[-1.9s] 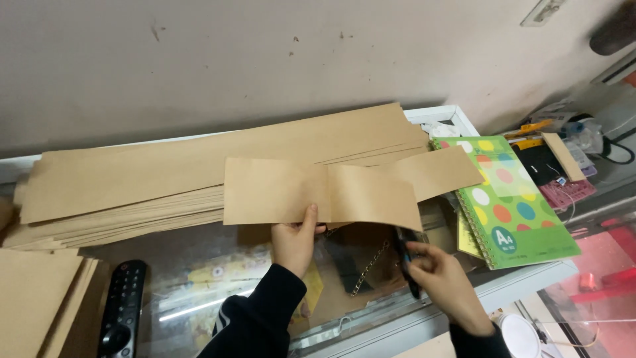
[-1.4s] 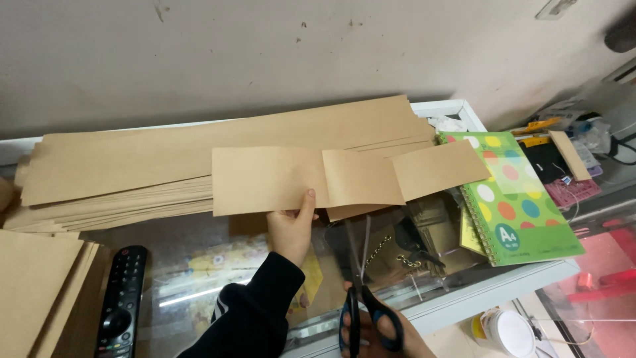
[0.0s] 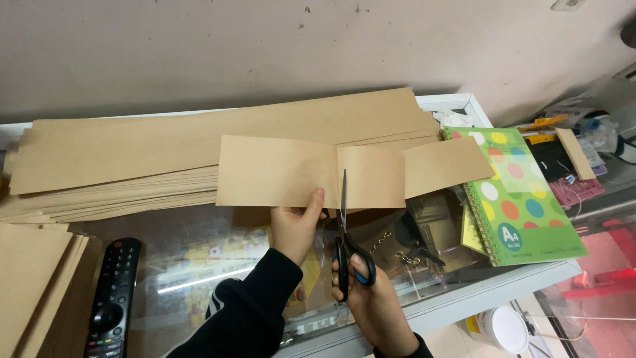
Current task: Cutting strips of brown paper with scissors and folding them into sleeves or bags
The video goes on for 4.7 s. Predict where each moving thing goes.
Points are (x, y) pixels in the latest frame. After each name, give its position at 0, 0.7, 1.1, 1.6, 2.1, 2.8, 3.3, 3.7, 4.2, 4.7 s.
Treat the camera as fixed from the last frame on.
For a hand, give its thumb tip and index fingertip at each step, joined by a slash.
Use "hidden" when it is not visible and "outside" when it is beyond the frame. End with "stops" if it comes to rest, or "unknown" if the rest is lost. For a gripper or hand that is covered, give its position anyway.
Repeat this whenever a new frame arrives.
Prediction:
left hand: (320, 190)/(321, 196) (321, 191)/(322, 197) (320, 190)/(320, 192) (320, 191)/(322, 195) (329, 197)/(326, 193) (328, 198)/(323, 186) (330, 200)/(327, 192) stops
right hand: (353, 258)/(340, 255) (354, 258)/(340, 258) (350, 258)/(338, 257) (347, 263)/(339, 245) (345, 268)/(341, 244) (341, 271)/(341, 244) (346, 263)/(341, 241) (348, 261)/(341, 246) (349, 259)/(343, 238) (349, 253)/(343, 240)

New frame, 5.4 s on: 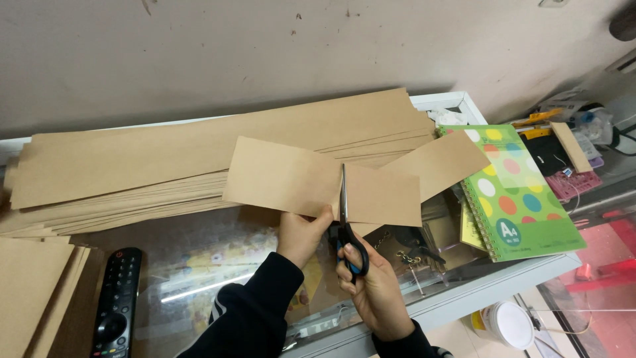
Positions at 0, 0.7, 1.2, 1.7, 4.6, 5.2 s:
black and blue scissors: (345, 227) (345, 225) (346, 255) (364, 265) stops
brown paper strip: (323, 185) (284, 178) (251, 185) (339, 192) (5, 303) (5, 303)
brown paper strip: (432, 168) (432, 168) (432, 168) (432, 168) hidden (424, 187)
left hand: (328, 207)/(327, 202) (328, 206)/(325, 199) (306, 192)/(300, 187) (364, 235)/(363, 224) unknown
right hand: (347, 249)/(343, 239) (348, 247)/(343, 229) (359, 279)/(349, 252) (383, 222)/(379, 214) unknown

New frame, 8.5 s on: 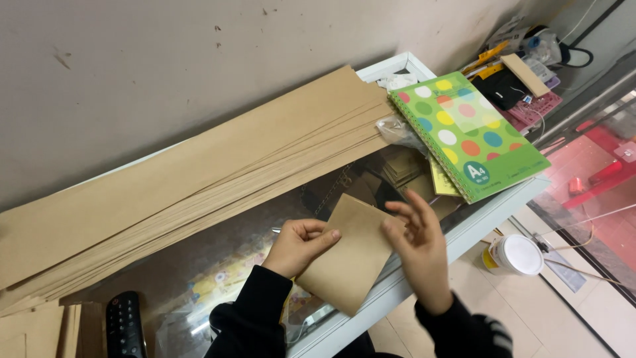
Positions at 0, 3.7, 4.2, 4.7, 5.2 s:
brown paper strip: (348, 254) (298, 281) (294, 246) (312, 180) (368, 188)
left hand: (338, 234)/(341, 235) outside/(234, 347) (221, 292)/(216, 287) (252, 177)/(248, 174) (313, 188)/(319, 182)
right hand: (383, 228)/(403, 194) (319, 226)/(313, 224) (332, 199)/(328, 202) (352, 150)/(353, 141) (327, 183)/(324, 174)

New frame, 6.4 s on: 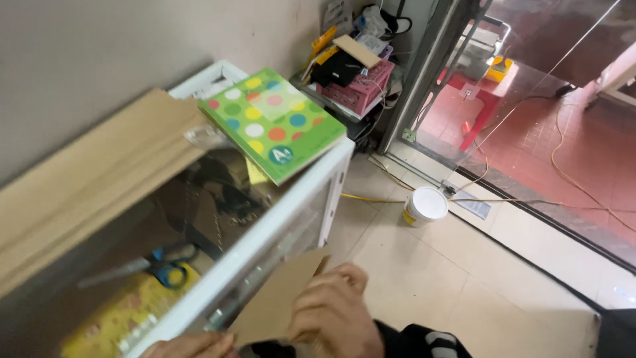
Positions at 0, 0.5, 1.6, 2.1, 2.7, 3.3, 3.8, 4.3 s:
brown paper strip: (281, 298) outside outside outside outside outside (119, 322) (83, 208)
left hand: (230, 347)/(233, 339) outside outside outside outside outside (124, 340)/(154, 344) (84, 226)/(102, 233)
right hand: (301, 321)/(294, 336) outside outside outside outside outside (240, 329)/(226, 308) (148, 264)/(141, 248)

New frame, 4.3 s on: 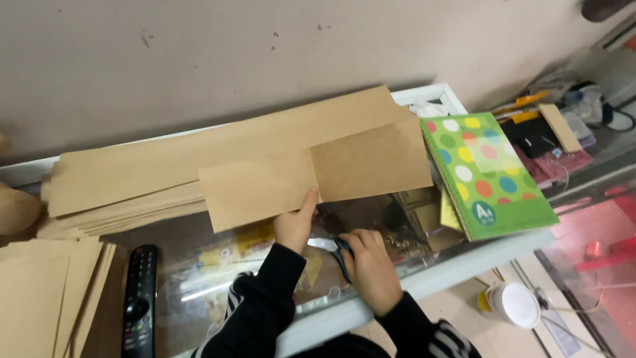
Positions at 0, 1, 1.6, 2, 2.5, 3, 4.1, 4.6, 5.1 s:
black and blue scissors: (338, 249) (343, 246) (321, 222) (320, 219) (321, 219) (321, 221) (324, 226) stops
brown paper strip: (315, 176) (276, 177) (284, 178) (284, 179) (285, 179) (285, 179) (288, 179) stops
left hand: (313, 193)/(312, 202) (291, 183)/(288, 184) (298, 187)/(296, 185) (299, 186)/(298, 185) (298, 187)/(299, 185) (299, 187)/(299, 185) (299, 188)/(302, 188) stops
right hand: (344, 254)/(344, 237) (356, 257)/(336, 247) (328, 233)/(322, 239) (328, 231)/(322, 241) (331, 231)/(323, 237) (328, 233)/(324, 238) (328, 242)/(321, 227) stops

